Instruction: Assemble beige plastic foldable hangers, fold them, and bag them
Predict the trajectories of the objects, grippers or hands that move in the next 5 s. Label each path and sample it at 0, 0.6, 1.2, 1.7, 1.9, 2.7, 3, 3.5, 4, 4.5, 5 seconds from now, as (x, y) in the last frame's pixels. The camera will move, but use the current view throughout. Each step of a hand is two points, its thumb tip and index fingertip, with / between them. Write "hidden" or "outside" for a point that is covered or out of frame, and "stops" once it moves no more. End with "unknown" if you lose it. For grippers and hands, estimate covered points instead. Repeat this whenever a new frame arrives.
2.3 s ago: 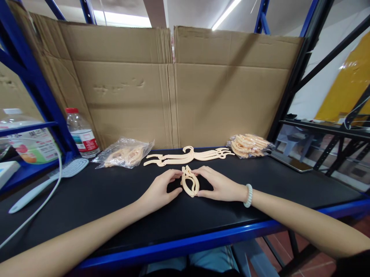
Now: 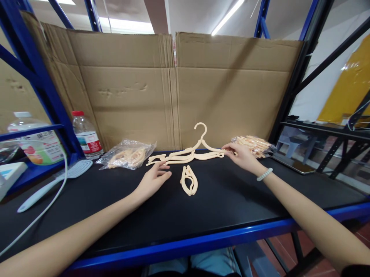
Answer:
beige foldable hanger: (200, 143) (194, 150) (190, 159) (190, 160) (192, 163) (190, 158) (192, 162) (193, 186) (192, 185) (193, 181) (195, 181)
left hand: (171, 172)/(167, 163) (172, 174)/(168, 157) (172, 172)/(173, 166) (173, 172)/(173, 169) (173, 172)/(174, 167) (173, 172)/(172, 167) (173, 172)/(172, 166) (178, 174)/(175, 175) (182, 176)/(180, 174) (182, 179)/(180, 171) (185, 187)/(188, 173)
right hand: (225, 152)/(222, 151) (220, 158)/(217, 158) (218, 165)/(211, 164) (221, 162)/(218, 163) (221, 161)/(218, 161) (219, 165)/(212, 157) (219, 161)/(213, 157) (213, 164)/(215, 161) (207, 189)/(193, 181) (206, 189)/(194, 174) (207, 190)/(193, 177)

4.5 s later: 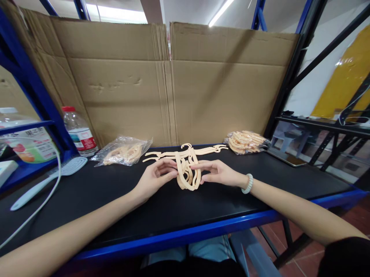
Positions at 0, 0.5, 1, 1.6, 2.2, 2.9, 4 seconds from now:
beige foldable hanger: (189, 175) (191, 176) (191, 174) (202, 170) (197, 170) stops
beige foldable hanger: (187, 153) (187, 153) (187, 153) (187, 153) (187, 153) (187, 153) (192, 144)
left hand: (178, 174)/(177, 166) (181, 181)/(185, 168) (181, 179)/(184, 166) (179, 183)/(186, 173) (179, 191)/(190, 185) (167, 169)/(167, 159) (168, 170)/(168, 164)
right hand: (201, 182)/(190, 168) (203, 183)/(189, 171) (202, 183)/(190, 168) (204, 166)/(198, 163) (203, 183)/(194, 177) (217, 156)/(211, 151) (217, 151)/(217, 152)

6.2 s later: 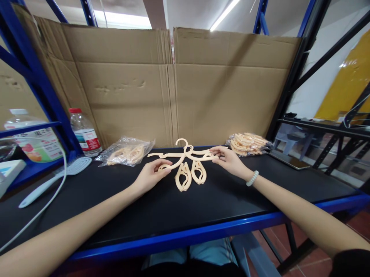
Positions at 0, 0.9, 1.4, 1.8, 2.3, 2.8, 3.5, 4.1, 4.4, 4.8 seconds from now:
beige foldable hanger: (185, 155) (190, 182) (191, 183) (189, 182) (192, 184) (218, 167) (206, 167) stops
left hand: (172, 169)/(172, 165) (182, 174)/(180, 168) (183, 176)/(183, 167) (183, 174)/(182, 166) (184, 179)/(184, 167) (180, 178)/(183, 170) (180, 186)/(187, 183) (172, 169)/(172, 169) (173, 170)/(175, 170) (173, 172)/(176, 172)
right hand: (213, 160)/(210, 152) (203, 174)/(201, 172) (201, 192)/(188, 175) (202, 190)/(195, 184) (203, 183)/(191, 180) (215, 165)/(219, 166) (209, 171)/(206, 170) (216, 157)/(211, 151) (214, 158)/(209, 153) (214, 157)/(213, 158)

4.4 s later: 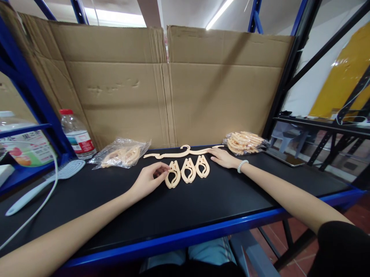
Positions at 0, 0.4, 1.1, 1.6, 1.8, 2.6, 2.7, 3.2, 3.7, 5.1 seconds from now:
beige foldable hanger: (186, 152) (191, 152) (198, 137) (188, 148) (182, 155) (180, 157) (179, 156) (183, 158) (187, 161) (182, 181)
left hand: (169, 171)/(171, 171) (169, 173)/(172, 173) (167, 170)/(168, 168) (163, 165)/(154, 149) (172, 179)/(176, 162) (169, 171)/(173, 166) (170, 172)/(172, 165) (170, 173)/(173, 167) (167, 167)/(165, 156) (178, 174)/(176, 171)
right hand: (211, 158)/(206, 152) (211, 157)/(210, 157) (218, 146)/(216, 147) (212, 152)/(211, 153) (209, 157)/(208, 157) (209, 158)/(209, 158) (208, 161)/(207, 161) (207, 161)/(204, 157) (211, 157)/(209, 148) (199, 188)/(189, 179)

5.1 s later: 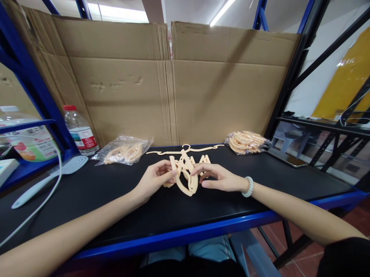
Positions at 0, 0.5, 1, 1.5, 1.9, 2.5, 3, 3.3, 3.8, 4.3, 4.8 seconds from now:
beige foldable hanger: (170, 178) (170, 178) (170, 178) (175, 169) (175, 169) (172, 173) (172, 173) (172, 173) (172, 173) (173, 170) (172, 169)
beige foldable hanger: (186, 178) (193, 174) (220, 164) (218, 164) (218, 164) (219, 164) (220, 166) (220, 165) stops
left hand: (180, 172)/(178, 168) (181, 175)/(182, 163) (179, 178)/(182, 170) (180, 192)/(185, 175) (181, 191)/(188, 176) (219, 194)/(220, 177) (226, 190)/(223, 174) (226, 191)/(223, 175) (223, 193)/(225, 173) (183, 192)/(191, 172) unknown
right hand: (201, 186)/(192, 177) (203, 173)/(196, 175) (218, 160)/(229, 164) (216, 170)/(210, 157) (211, 163)/(213, 153) (218, 158)/(219, 160) (221, 163)/(220, 158) (221, 162)/(220, 155) (217, 159)/(215, 155) (214, 180)/(211, 162) (210, 177)/(214, 167)

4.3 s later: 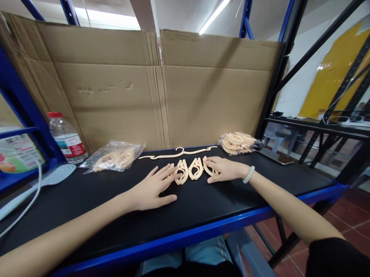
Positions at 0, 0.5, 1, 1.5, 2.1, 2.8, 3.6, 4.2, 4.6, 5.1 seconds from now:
beige foldable hanger: (166, 175) (166, 174) (165, 173) (158, 166) stops
beige foldable hanger: (181, 172) (181, 172) (180, 172) (171, 166) stops
beige foldable hanger: (195, 169) (195, 169) (194, 169) (185, 163) stops
beige foldable hanger: (210, 167) (209, 167) (208, 166) (198, 161) stops
beige foldable hanger: (182, 153) (182, 153) (182, 153) (182, 153) (185, 139) (173, 157) (180, 167) (174, 160) (171, 157) (178, 158)
right hand: (208, 182)/(204, 164) (204, 179)/(208, 170) (199, 181)/(198, 164) (190, 157)/(190, 151) (208, 141)/(207, 141) (203, 163)/(198, 162) (210, 157)/(210, 158) (205, 164)/(197, 162) (212, 150)/(221, 161) (202, 174)/(193, 161)

